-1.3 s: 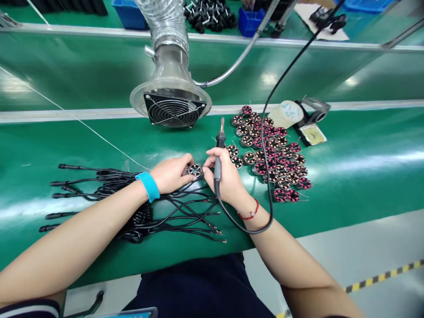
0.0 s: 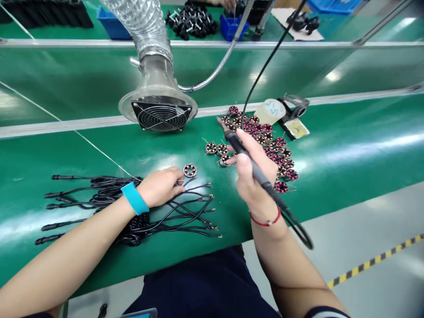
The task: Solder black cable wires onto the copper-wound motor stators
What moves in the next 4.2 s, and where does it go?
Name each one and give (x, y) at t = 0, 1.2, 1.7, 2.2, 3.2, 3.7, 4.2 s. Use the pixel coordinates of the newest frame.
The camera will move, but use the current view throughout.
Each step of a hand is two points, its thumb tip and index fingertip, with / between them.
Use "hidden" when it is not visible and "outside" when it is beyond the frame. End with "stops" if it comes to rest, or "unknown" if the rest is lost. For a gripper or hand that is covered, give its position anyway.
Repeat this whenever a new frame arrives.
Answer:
gray soldering iron: (250, 164) (218, 177) (212, 179) (230, 189) (227, 192) (225, 191) (231, 195)
black cable: (179, 189) (179, 184) (177, 185) (170, 187) (172, 186) (171, 181) (170, 182)
left hand: (184, 188)/(178, 187) (182, 164)/(179, 168) (191, 175)/(186, 178) (181, 178)/(177, 182) (183, 177)/(179, 181) (182, 171)/(179, 175) (180, 174)/(176, 178)
right hand: (239, 154)/(235, 134) (193, 171)/(202, 153) (188, 175)/(196, 159) (208, 176)/(207, 159) (207, 181)/(204, 172) (207, 181)/(203, 172) (207, 185)/(205, 179)

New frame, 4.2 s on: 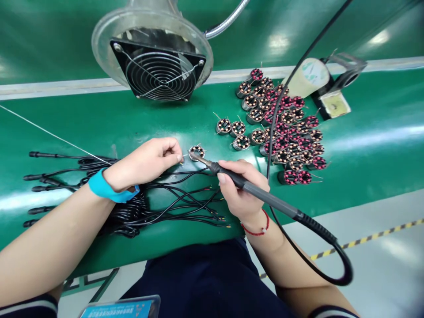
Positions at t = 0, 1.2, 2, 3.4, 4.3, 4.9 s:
gray soldering iron: (252, 189) (248, 192) (237, 181) (265, 154) (199, 176) (208, 170)
right hand: (220, 173)/(217, 166) (215, 176)/(211, 169) (212, 159)/(207, 137) (233, 147)/(219, 148) (188, 161)/(181, 144) unknown

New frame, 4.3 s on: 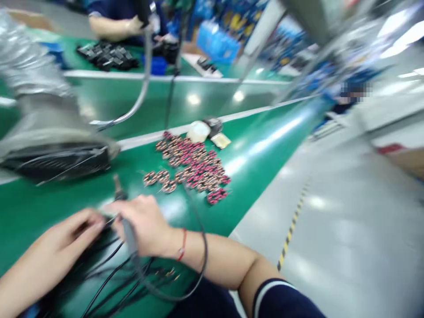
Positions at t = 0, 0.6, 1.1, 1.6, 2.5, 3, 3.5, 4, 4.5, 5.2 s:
gray soldering iron: (129, 235) (137, 224) (144, 215) (136, 219) (175, 230) (174, 232) (167, 229) (137, 214) (134, 219) (139, 215)
copper-wound motor stator: hidden hidden (131, 209) (123, 215) (117, 221) (117, 221) (117, 221) (117, 221) stops
black cable: hidden hidden (99, 226) (100, 229) (101, 227) (101, 227) (101, 227) (100, 227) (96, 230) (100, 236)

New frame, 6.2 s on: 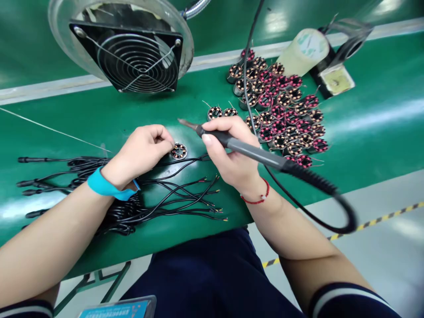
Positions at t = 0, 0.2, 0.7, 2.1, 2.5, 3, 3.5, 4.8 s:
gray soldering iron: (245, 148) (253, 150) (253, 153) (203, 147) (208, 146) (204, 150) (203, 148) (208, 146)
left hand: (172, 146)/(172, 149) (172, 146)/(171, 148) (171, 146)/(170, 148) (171, 144)/(172, 147) (177, 145)/(175, 148) (181, 142)/(177, 148) (176, 143)/(174, 148) (178, 144)/(176, 149)
right hand: (208, 136)/(202, 132) (213, 139)/(207, 144) (209, 140)/(203, 146) (188, 142)/(183, 119) (194, 141)/(190, 117) (195, 144)/(187, 119) (192, 144)/(184, 121) (187, 143)/(187, 118)

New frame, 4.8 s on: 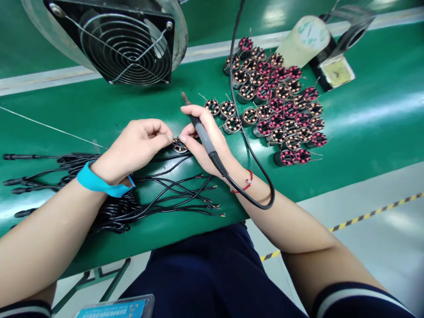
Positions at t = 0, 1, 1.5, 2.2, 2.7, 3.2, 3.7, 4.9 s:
gray soldering iron: (205, 140) (208, 137) (203, 141) (204, 141) (201, 144) (201, 143) (196, 147) (198, 138)
left hand: (173, 138)/(171, 144) (176, 137)/(174, 144) (177, 136)/(174, 144) (180, 138)/(177, 146) (175, 140)/(176, 145) (174, 137)/(173, 145) (177, 139)/(175, 145) (180, 147)/(178, 151)
right hand: (182, 137)/(181, 111) (189, 135)/(186, 109) (186, 140)/(182, 111) (187, 138)/(184, 107) (189, 144)/(179, 113) (186, 141)/(180, 112) (187, 137)/(174, 120) (197, 124)/(188, 105)

